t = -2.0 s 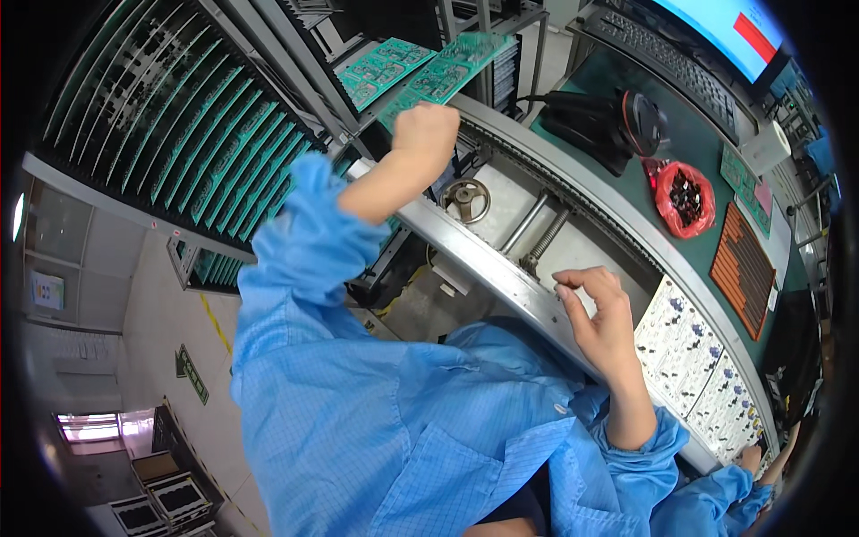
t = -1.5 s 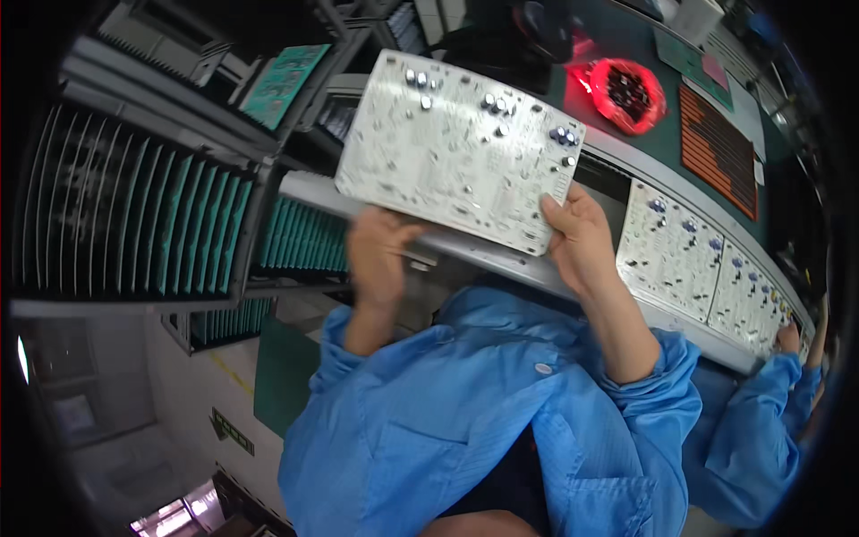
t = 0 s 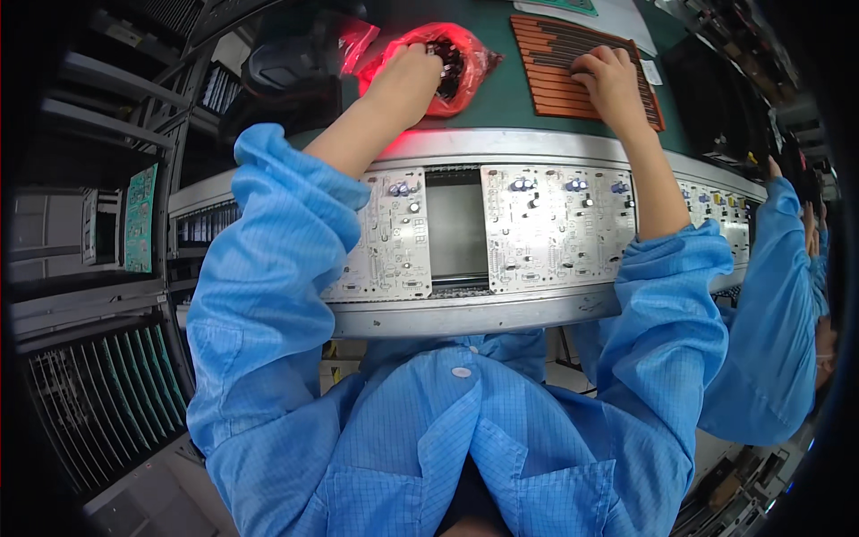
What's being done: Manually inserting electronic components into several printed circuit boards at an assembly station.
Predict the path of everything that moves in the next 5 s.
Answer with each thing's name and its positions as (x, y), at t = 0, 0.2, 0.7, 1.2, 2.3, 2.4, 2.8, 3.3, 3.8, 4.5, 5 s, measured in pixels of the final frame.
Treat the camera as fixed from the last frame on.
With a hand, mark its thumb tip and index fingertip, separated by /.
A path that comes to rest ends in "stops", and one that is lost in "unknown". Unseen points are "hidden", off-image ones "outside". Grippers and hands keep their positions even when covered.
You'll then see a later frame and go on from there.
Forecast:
small black component: hidden hidden hidden (415, 124) (354, 239) (355, 241) hidden hidden hidden (379, 233) (375, 235)
tiny leaded component: hidden hidden (480, 159) (433, 186) (438, 193) (438, 195) (438, 196) (440, 201) (439, 204) hidden hidden
left hand: (421, 80)/(430, 73) (433, 68)/(438, 64) (435, 66)/(430, 66) (429, 121)/(437, 115) (378, 238)/(389, 232) (379, 241)/(391, 235) (387, 248)/(394, 240) (381, 259)/(393, 247) (383, 262)/(393, 248) (376, 255)/(385, 245) (388, 238)/(395, 231)
right hand: (581, 71)/(580, 64) (589, 71)/(586, 64) (491, 155)/(493, 146) (447, 191)/(444, 178) (448, 198)/(447, 189) (448, 198)/(447, 189) (450, 198)/(448, 191) (454, 203)/(452, 196) (453, 209)/(445, 197) (568, 102)/(564, 88) (601, 75)/(596, 66)

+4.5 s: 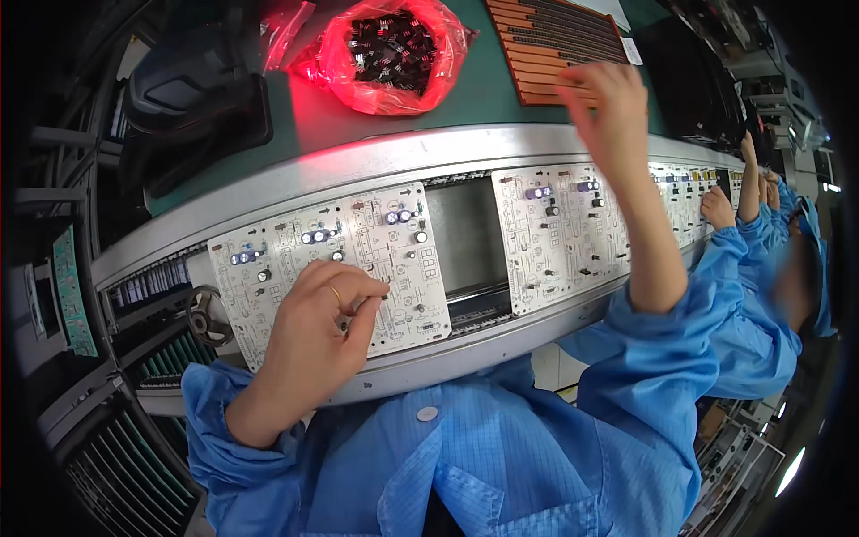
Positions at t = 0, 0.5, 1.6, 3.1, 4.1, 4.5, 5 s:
small black component: (385, 294) (393, 283) (409, 306) (440, 315) stops
small black component: hidden hidden hidden hidden (367, 248) (360, 256) (369, 292)
tiny leaded component: hidden hidden hidden (494, 234) (406, 234) (395, 223) (390, 221)
left hand: (369, 305)/(377, 291) (380, 283)/(384, 269) (399, 309)/(406, 297) (403, 57)/(399, 48) (365, 263)/(366, 233) (358, 271)/(359, 248) (354, 301)/(365, 295)
right hand: (565, 91)/(563, 76) (582, 56)/(578, 46) (588, 151)/(591, 133) (499, 245)/(495, 223) (421, 239)/(415, 225) (410, 227)/(404, 213) (406, 229)/(397, 215)

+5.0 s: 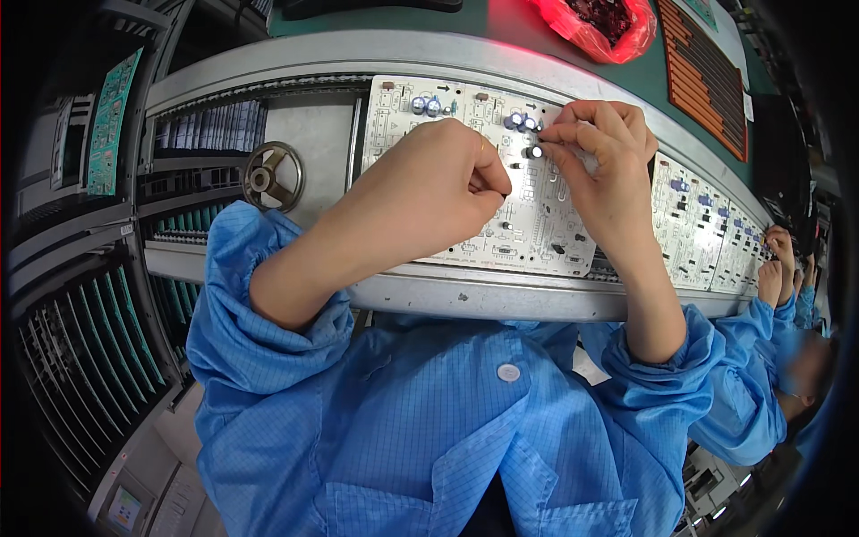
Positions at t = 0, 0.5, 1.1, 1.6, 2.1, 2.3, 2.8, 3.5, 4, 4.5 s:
small black component: (505, 196) (502, 199) (489, 203) (489, 199) (491, 211) (487, 216) (497, 226) (489, 219) (495, 221) hidden
tiny leaded component: hidden hidden hidden hidden hidden hidden hidden (682, 173) (657, 184) (627, 194)
left hand: (487, 198)/(495, 199) (492, 207)/(494, 201) (479, 212)/(486, 202) (479, 206)/(485, 195) (483, 216)/(488, 204) (479, 221)/(484, 211) (485, 228)/(487, 214) (476, 221)/(479, 210) (486, 226)/(488, 213) (528, 181)/(528, 176)
right hand: (552, 154)/(551, 137) (555, 155)/(555, 142) (558, 177)/(547, 159) (710, 89)/(710, 79) (697, 76)/(697, 65) (701, 74)/(700, 63) (731, 137)/(732, 127) (683, 194)/(680, 164) (658, 203)/(658, 175) (631, 209)/(631, 189)

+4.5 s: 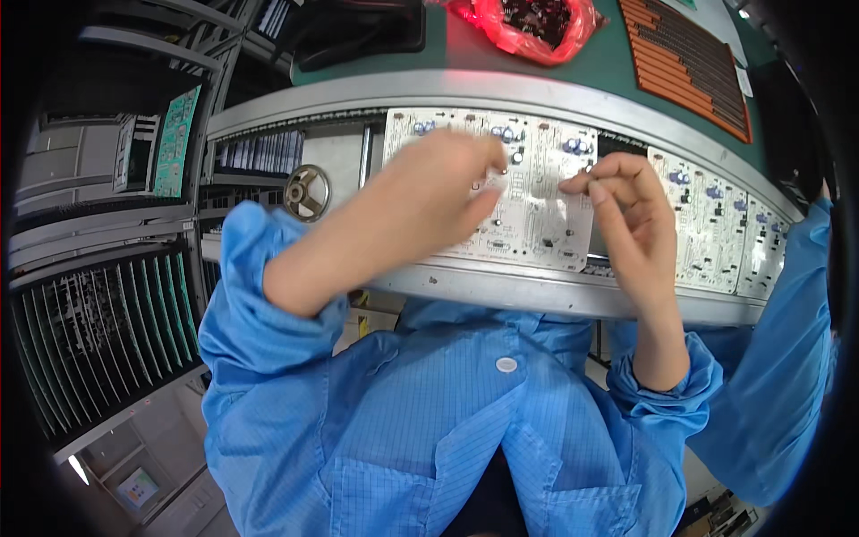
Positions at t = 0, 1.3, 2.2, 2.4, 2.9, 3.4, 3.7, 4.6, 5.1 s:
small black component: hidden (496, 87) (422, 174) (423, 184) (427, 187) (424, 192) (426, 195) (431, 191) (439, 190)
tiny leaded component: (589, 175) (532, 171) (479, 140) (477, 141) (479, 143) (475, 147) (479, 149) hidden hidden
left hand: (488, 174)/(491, 171) (488, 79)/(490, 79) (412, 178)/(421, 171) (414, 185)/(420, 180) (414, 188)/(421, 183) (412, 196)/(420, 191) (415, 199)/(420, 195) (419, 194)/(428, 185) (429, 191)/(437, 182)
right hand: (595, 189)/(592, 169) (536, 183)/(530, 169) (491, 148)/(489, 132) (488, 150)/(485, 135) (493, 151)/(490, 137) (494, 157)/(484, 140) (497, 157)/(487, 141) (703, 63)/(700, 54) (701, 60)/(700, 54)

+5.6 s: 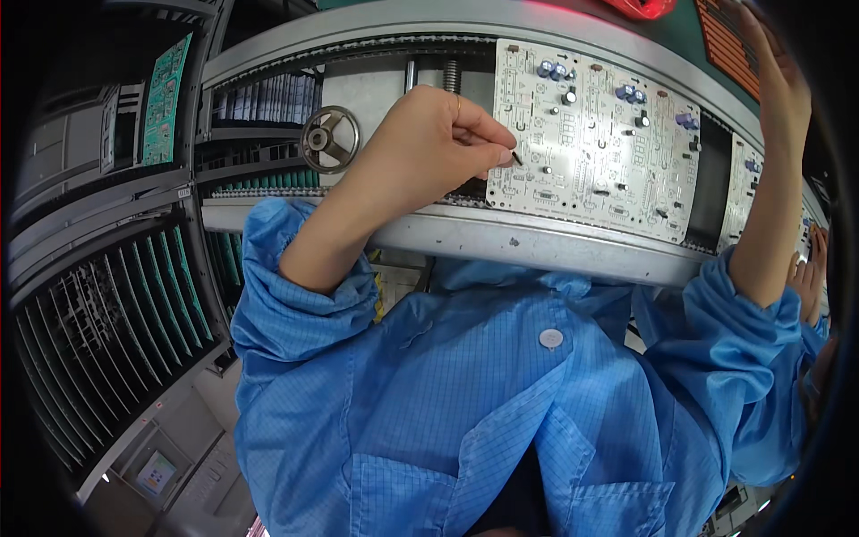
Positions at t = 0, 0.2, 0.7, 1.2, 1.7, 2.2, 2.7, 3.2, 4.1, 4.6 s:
white and green circuit board: (165, 101) (165, 101) (165, 101) (165, 101) (165, 101) (165, 101) (165, 101) (165, 101) (165, 101) (168, 83)
small black component: (517, 158) (527, 154) (522, 152) (516, 150) (527, 166) (532, 163) (538, 160) (543, 158) hidden hidden
tiny leaded component: hidden hidden (666, 56) (642, 80) (650, 80) hidden hidden hidden hidden hidden
left hand: (503, 158)/(507, 147) (509, 159)/(510, 146) (527, 159)/(523, 145) (514, 153)/(513, 145) (517, 166)/(523, 155) (528, 172)/(535, 159) (535, 178)/(544, 167) (504, 142)/(506, 122) (603, 184)/(604, 156) (188, 107)/(169, 109)

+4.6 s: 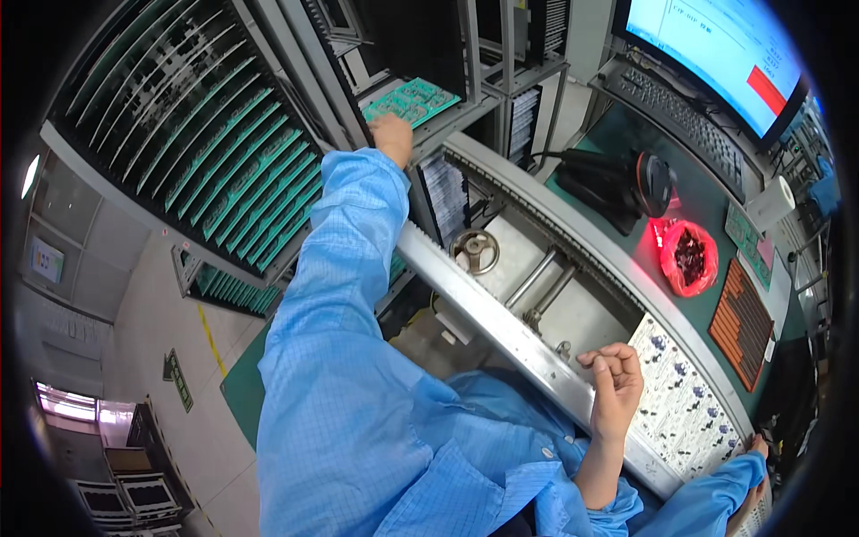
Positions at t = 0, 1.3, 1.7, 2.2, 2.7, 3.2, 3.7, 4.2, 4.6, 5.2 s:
white and green circuit board: (409, 103) (547, 263) (559, 324) (568, 301) (576, 305) (592, 316) (629, 321) stops
tiny leaded component: hidden hidden hidden (657, 352) (652, 354) (645, 355) (638, 351) (652, 368) (650, 362) (644, 337)
left hand: (398, 129)/(387, 114) (520, 311)/(534, 291) (458, 230)/(494, 238) (517, 239)/(526, 242) (518, 243)/(527, 244) (528, 254)/(534, 255) (532, 245)/(528, 241) (674, 255)/(671, 246) (678, 256)/(674, 248) (678, 241)/(677, 236)
right hand: (599, 360)/(604, 351) (600, 334)/(596, 318) (617, 339)/(614, 325) (658, 361)/(659, 346) (651, 362)/(651, 346) (643, 362)/(645, 342) (634, 359)/(643, 346) (645, 373)/(653, 362) (647, 371)/(653, 360) (647, 345)/(652, 336)

